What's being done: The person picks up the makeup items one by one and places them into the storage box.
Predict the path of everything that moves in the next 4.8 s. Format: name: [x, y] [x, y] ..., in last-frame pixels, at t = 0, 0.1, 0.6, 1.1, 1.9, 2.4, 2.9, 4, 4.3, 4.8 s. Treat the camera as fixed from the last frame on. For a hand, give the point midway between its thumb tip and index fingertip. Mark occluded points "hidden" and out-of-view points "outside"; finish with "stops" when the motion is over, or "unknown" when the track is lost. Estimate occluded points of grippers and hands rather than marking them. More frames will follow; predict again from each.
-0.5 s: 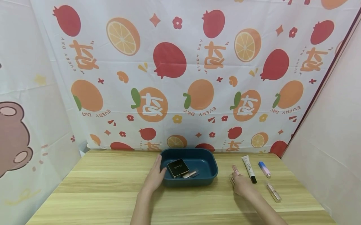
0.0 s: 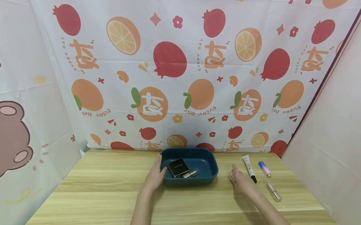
gold lipstick: [234, 179] [234, 177] [232, 171] [229, 167] [220, 162] [218, 162] [217, 161] [212, 160] stops
right hand: [225, 175] [225, 174] [224, 171] [221, 167] [212, 163] [209, 163] [207, 162] [203, 160] stops

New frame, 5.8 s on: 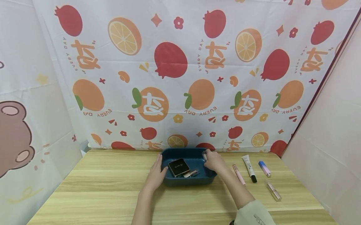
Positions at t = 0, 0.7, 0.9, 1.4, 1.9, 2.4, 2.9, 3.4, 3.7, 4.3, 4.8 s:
gold lipstick: [205, 157] [203, 159] [202, 159] [202, 162] [202, 165] [203, 167] stops
right hand: [196, 160] [194, 161] [194, 162] [194, 163] [193, 165] [193, 163] [195, 159] [202, 157] [208, 156] [221, 162] [227, 165]

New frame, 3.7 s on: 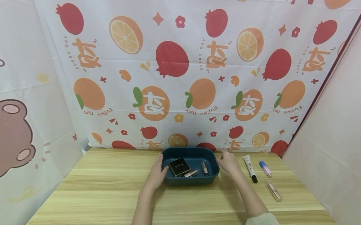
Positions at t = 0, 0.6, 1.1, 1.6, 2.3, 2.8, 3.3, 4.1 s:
slim pink makeup tube: [240, 175] [240, 175] [240, 175] [240, 175] [239, 173] [237, 173] [236, 171] [235, 167]
right hand: [208, 156] [222, 162] [227, 165] [231, 170] [232, 180] [232, 180] [227, 169] [227, 169]

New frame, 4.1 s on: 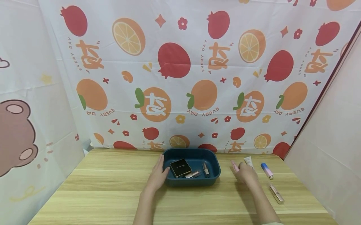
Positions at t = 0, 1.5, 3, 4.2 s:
slim pink makeup tube: [236, 169] [232, 162] [227, 160] [220, 156]
right hand: [228, 171] [225, 169] [220, 165] [213, 162]

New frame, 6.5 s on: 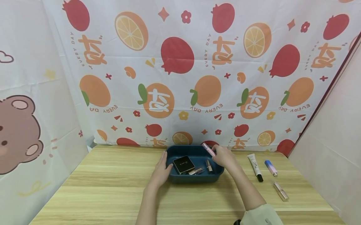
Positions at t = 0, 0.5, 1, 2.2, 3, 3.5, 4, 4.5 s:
slim pink makeup tube: [209, 151] [207, 150] [205, 151] [198, 155] [198, 162] stops
right hand: [203, 155] [201, 155] [198, 156] [191, 159] [191, 159] [191, 159] stops

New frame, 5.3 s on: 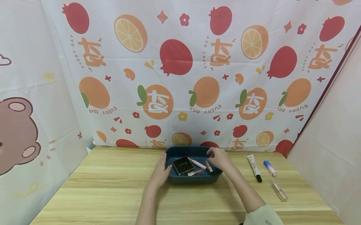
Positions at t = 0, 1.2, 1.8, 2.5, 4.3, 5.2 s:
right hand: [199, 158] [214, 159] [222, 161] [231, 163] unknown

